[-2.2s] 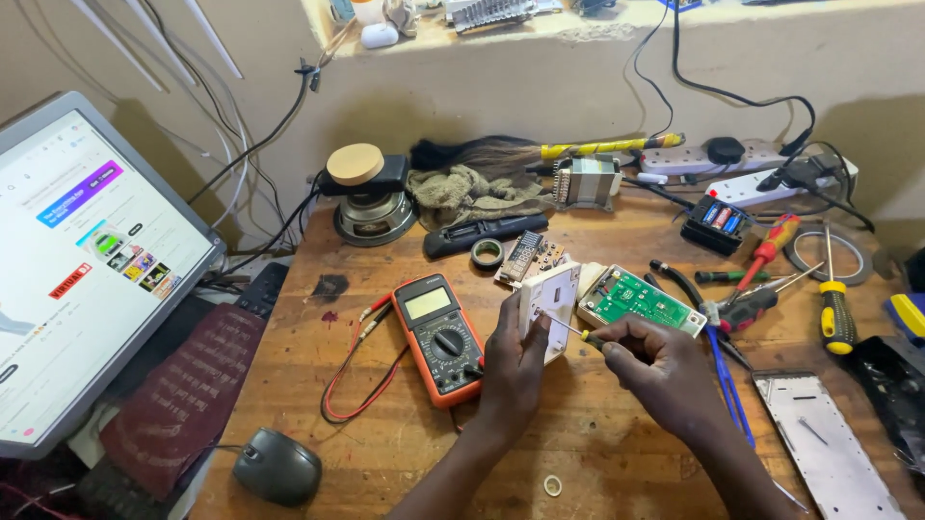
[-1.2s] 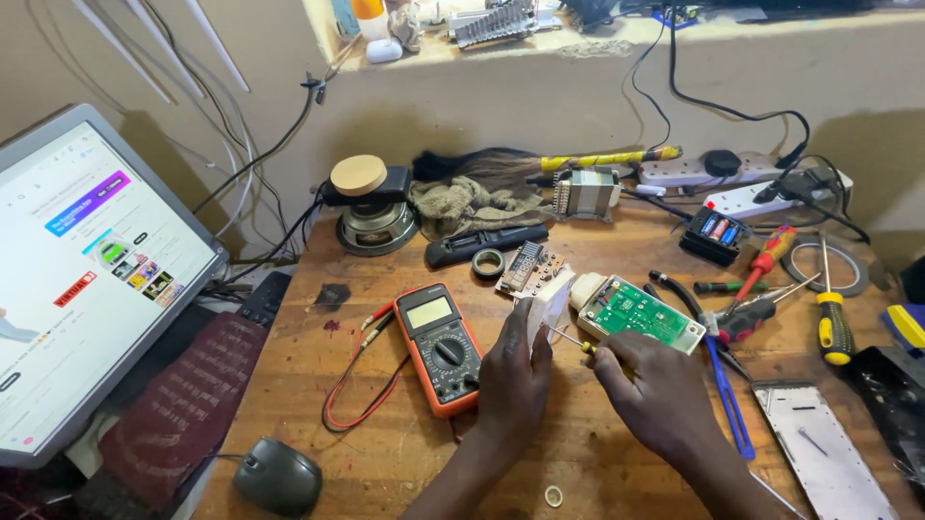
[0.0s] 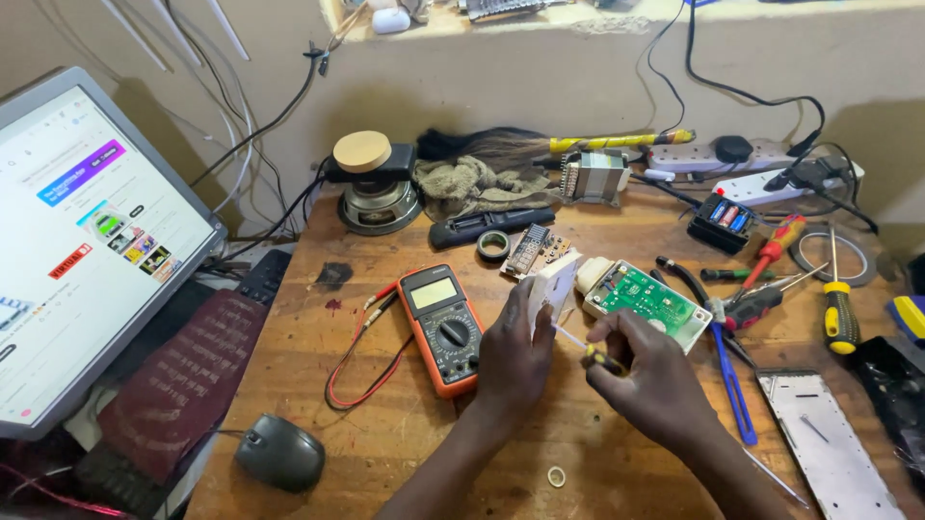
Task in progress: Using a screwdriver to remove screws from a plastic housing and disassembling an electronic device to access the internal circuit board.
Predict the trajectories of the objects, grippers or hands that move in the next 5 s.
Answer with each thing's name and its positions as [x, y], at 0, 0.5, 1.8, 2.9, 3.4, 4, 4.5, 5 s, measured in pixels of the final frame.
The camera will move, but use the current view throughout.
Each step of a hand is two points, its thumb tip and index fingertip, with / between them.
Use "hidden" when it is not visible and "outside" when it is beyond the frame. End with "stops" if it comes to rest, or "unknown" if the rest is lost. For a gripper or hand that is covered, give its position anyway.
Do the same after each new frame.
small yellow screwdriver: [596, 355] [564, 450] [911, 304] [590, 330] [609, 335] [602, 330] [592, 329] [593, 332]
right hand: [590, 364]/[596, 347] [561, 486]/[573, 467] [865, 312]/[855, 312] [591, 330]/[582, 331] [601, 333]/[603, 334] [595, 334]/[603, 328] [595, 328]/[613, 355] [586, 339]/[592, 331]

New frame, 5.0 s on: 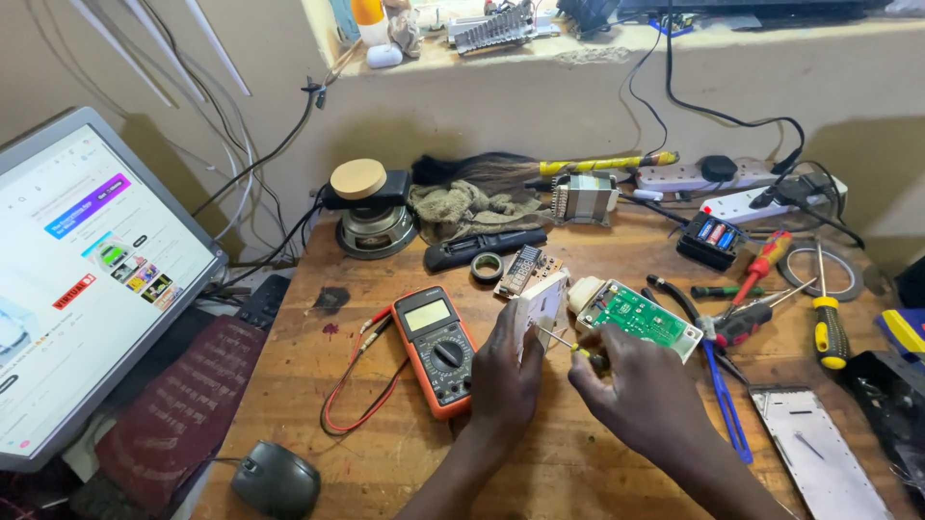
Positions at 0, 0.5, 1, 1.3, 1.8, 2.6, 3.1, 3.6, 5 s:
white plastic housing cover: [542, 312] [543, 314] [540, 311] [542, 318] [550, 315] [551, 316] [554, 319] [551, 337] [558, 327]
small yellow screwdriver: [582, 352] [589, 353] [583, 355] [596, 353] [581, 345] [584, 351] [590, 352] [609, 357] [584, 373]
left hand: [534, 328]/[519, 300] [536, 329]/[518, 300] [535, 332]/[520, 303] [539, 333]/[521, 305] [549, 343]/[531, 302] [549, 340]/[532, 307] [554, 339]/[535, 310] [545, 336]/[540, 314] [549, 344]/[535, 308]
right hand: [576, 359]/[582, 351] [585, 364]/[593, 348] [587, 365]/[594, 361] [590, 359]/[600, 353] [555, 333]/[562, 346] [552, 341]/[558, 340] [561, 346]/[570, 356] [575, 348]/[584, 353] [556, 353]/[565, 347]

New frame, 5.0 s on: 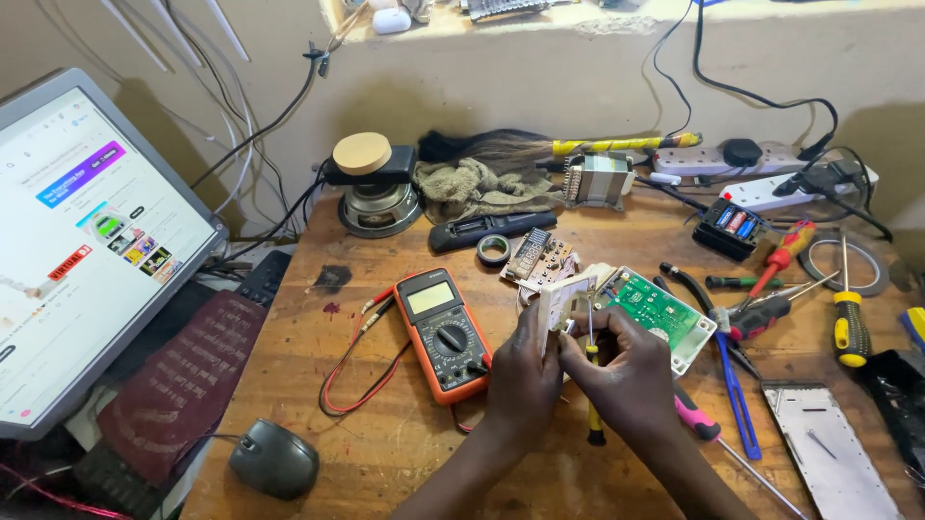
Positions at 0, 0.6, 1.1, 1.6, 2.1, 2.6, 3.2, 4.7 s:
white plastic housing cover: [567, 315] [561, 328] [561, 329] [560, 329] [566, 331] [569, 333] stops
small yellow screwdriver: [593, 364] [608, 375] [620, 375] [622, 379] [616, 380] stops
left hand: [556, 332]/[543, 294] [556, 324]/[559, 309] [553, 322]/[559, 302] [552, 322]/[557, 300] [551, 333]/[559, 300] [541, 323]/[569, 304] [541, 319]/[568, 309] [533, 322]/[570, 292]
right hand: [564, 343]/[573, 336] [574, 335]/[574, 305] [583, 331]/[579, 303] [587, 331]/[581, 308] [588, 333]/[586, 308] [582, 334]/[583, 307] [579, 337]/[581, 307] [581, 332]/[588, 319]

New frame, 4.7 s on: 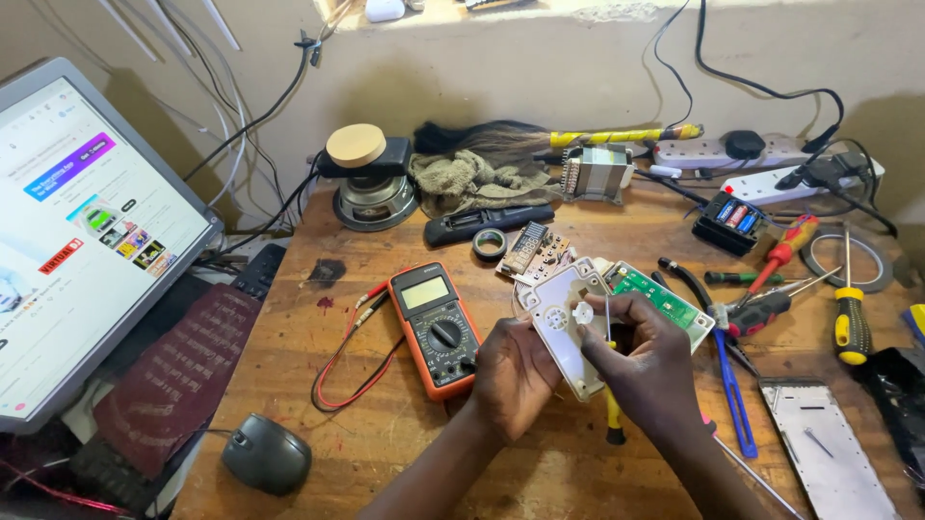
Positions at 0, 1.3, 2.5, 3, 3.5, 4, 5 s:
small round white disc: [582, 312] [570, 312] [576, 308] [568, 314] stops
right hand: [579, 329]/[587, 315] [574, 330]/[578, 309] [578, 326]/[579, 305] [564, 333]/[573, 308] [558, 335]/[564, 310] [558, 338]/[564, 306] [570, 332]/[575, 303]

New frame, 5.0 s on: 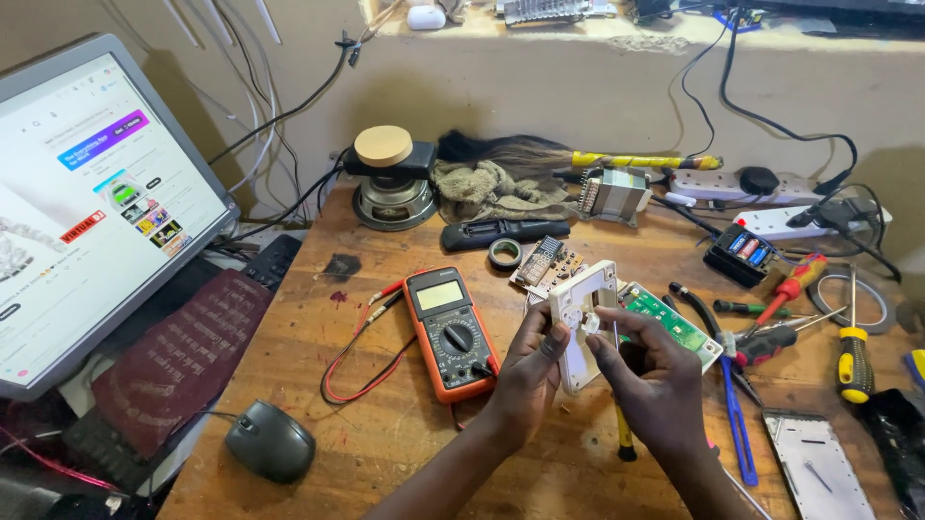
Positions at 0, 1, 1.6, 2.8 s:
white plastic housing cover: [584, 325] [590, 319] [596, 316] [609, 319]
left hand: [563, 326]/[576, 300] [581, 338]/[586, 309] [590, 345]/[591, 315] [595, 353]/[598, 326]
right hand: [591, 342]/[598, 315] [588, 346]/[593, 322] [591, 349]/[595, 344] [593, 352]/[602, 349]

